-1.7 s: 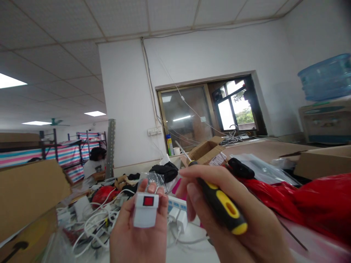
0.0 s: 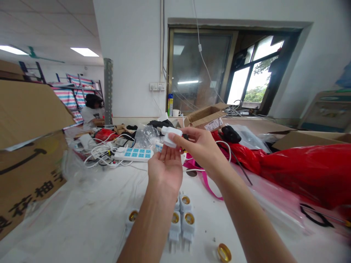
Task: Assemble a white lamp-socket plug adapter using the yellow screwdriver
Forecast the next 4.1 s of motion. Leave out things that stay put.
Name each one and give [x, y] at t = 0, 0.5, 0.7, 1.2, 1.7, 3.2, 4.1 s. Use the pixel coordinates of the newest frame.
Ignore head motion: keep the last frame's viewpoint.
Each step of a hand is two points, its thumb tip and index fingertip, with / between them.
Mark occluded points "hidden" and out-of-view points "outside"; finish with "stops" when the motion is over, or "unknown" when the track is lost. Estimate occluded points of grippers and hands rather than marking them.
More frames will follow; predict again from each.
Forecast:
white lamp-socket plug adapter: [172, 137] [209, 157] [226, 174] [231, 208] [232, 216] [225, 237] [234, 237]
yellow and black screwdriver: [186, 137] [223, 170] [240, 191] [246, 215] [250, 226] [244, 246] [254, 248]
brass threaded socket ring: [224, 253] [224, 253] [224, 253] [224, 253] [224, 253] [207, 242] [216, 244]
left hand: [160, 152]/[163, 144] [190, 157]/[190, 151] [206, 169]/[207, 163] [210, 202]/[218, 216] [223, 231]/[226, 231] [197, 228]/[207, 247] [189, 225]/[187, 215]
right hand: [167, 134]/[172, 137] [214, 151]/[210, 155] [233, 171]/[225, 174] [233, 207]/[230, 213] [227, 217]/[230, 218] [217, 243]/[220, 232] [219, 250]/[225, 228]

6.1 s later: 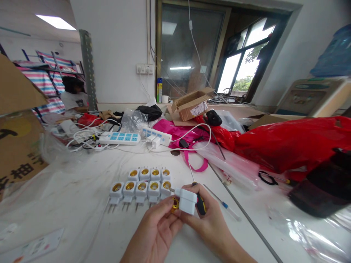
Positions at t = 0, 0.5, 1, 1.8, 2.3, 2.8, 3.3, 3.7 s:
white lamp-socket plug adapter: [188, 201] [200, 183] [188, 203] [196, 252] [182, 233] [172, 229] [172, 238] [172, 240]
yellow and black screwdriver: [200, 202] [212, 194] [200, 207] [204, 240] [188, 216] [181, 224] [181, 220] [185, 210]
brass threaded socket ring: [175, 203] [188, 188] [170, 204] [194, 251] [174, 232] [154, 215] [169, 236] [172, 235]
left hand: [173, 202]/[177, 196] [177, 199]/[179, 197] [176, 210]/[174, 191] [192, 255]/[206, 230] [180, 251]/[184, 218] [159, 222]/[158, 209] [174, 247]/[171, 231] [179, 251]/[178, 225]
right hand: [176, 212]/[185, 199] [191, 189]/[192, 182] [184, 203]/[180, 210] [190, 221]/[185, 243] [184, 225]/[170, 219] [173, 222]/[163, 214] [173, 226]/[166, 228] [179, 241]/[175, 216]

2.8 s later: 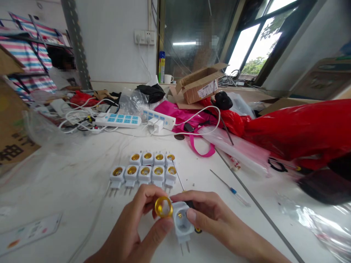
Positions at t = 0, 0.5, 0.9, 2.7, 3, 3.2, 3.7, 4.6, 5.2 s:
white lamp-socket plug adapter: [182, 220] [182, 228] [182, 231] [177, 214] [178, 211] [179, 213] [178, 215] [179, 221] [180, 224]
yellow and black screwdriver: [192, 214] [192, 209] [196, 199] [198, 213] [209, 205] [217, 199] [212, 192] [193, 185] [192, 200]
brass threaded socket ring: [163, 207] [178, 226] [181, 224] [179, 212] [179, 210] [179, 211] [178, 212] [179, 218] [181, 219]
left hand: [170, 216]/[167, 199] [184, 237]/[180, 221] [190, 242]/[188, 214] [193, 213]/[184, 192] [193, 211]/[184, 190] [183, 216]/[177, 197] [173, 224]/[177, 204] [169, 229]/[178, 227] [172, 226]/[179, 232]
right hand: [184, 213]/[170, 202] [183, 215]/[174, 216] [190, 232]/[185, 206] [187, 222]/[178, 221] unknown

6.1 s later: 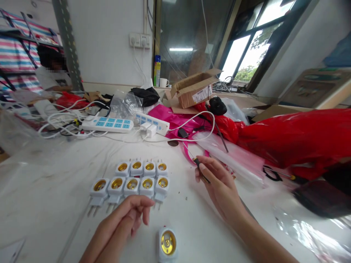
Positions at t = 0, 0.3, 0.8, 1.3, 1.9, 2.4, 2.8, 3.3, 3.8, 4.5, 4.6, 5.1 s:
white lamp-socket plug adapter: [168, 244] [168, 244] [168, 244] [168, 244] [168, 244] [168, 244] [168, 244] [168, 244] [168, 244] [169, 251] stops
yellow and black screwdriver: [203, 172] [205, 167] [198, 180] [197, 183] [196, 186] [197, 187] [200, 189] [210, 184] [221, 195] [209, 213] [208, 214] [204, 218]
left hand: [130, 208]/[149, 208] [141, 196]/[143, 188] [153, 210]/[144, 221] [158, 214]/[155, 210] [155, 216]/[150, 211] [153, 212]/[149, 213] [157, 217]/[151, 216] outside/[155, 210] outside/[169, 229] outside/[174, 233] stops
right hand: [201, 163]/[198, 160] [200, 164]/[198, 161] [200, 172]/[194, 169] [195, 180]/[193, 174] [193, 183]/[192, 177] [192, 185]/[192, 178] [194, 188]/[194, 181] [206, 180]/[207, 175] [215, 190]/[217, 178] [196, 216]/[200, 194] [195, 218]/[198, 194] [192, 225]/[194, 199]

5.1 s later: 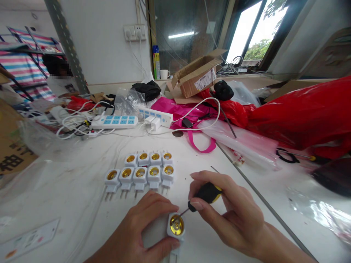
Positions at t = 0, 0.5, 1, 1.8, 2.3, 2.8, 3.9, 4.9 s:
yellow and black screwdriver: [205, 196] [207, 197] [206, 197] [199, 196] [186, 207] [178, 215] [175, 223] [182, 219]
left hand: [173, 239]/[182, 212] [171, 237]/[183, 211] [172, 240]/[182, 212] [174, 240]/[182, 217] [191, 233]/[188, 196] [175, 241]/[179, 222] [178, 239]/[186, 215] [179, 243]/[184, 220]
right hand: [194, 203]/[194, 179] [196, 204]/[195, 180] [195, 202]/[194, 180] [200, 213]/[190, 170] [193, 221]/[181, 190] [179, 227]/[166, 201] outside/[170, 211] [190, 235]/[175, 204]

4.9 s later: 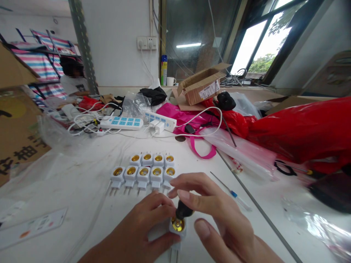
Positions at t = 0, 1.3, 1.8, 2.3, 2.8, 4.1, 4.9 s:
white lamp-socket plug adapter: [178, 227] [177, 230] [177, 227] [177, 226] [177, 226] [171, 212] [170, 215]
yellow and black screwdriver: [184, 207] [185, 204] [180, 220] [172, 222] [182, 198] [218, 164] hidden
brass threaded socket ring: [178, 224] [177, 225] [177, 223] [177, 222] [178, 221] [171, 209] [171, 212]
left hand: [178, 238]/[183, 217] [175, 237]/[182, 218] [172, 238]/[179, 222] [174, 240]/[178, 221] [173, 236]/[178, 221] [167, 217]/[171, 203] [172, 225]/[172, 204]
right hand: [190, 223]/[181, 193] [175, 221]/[181, 200] [186, 227]/[181, 225] [182, 230]/[177, 225] [169, 214]/[187, 206] [205, 155]/[205, 157] unknown

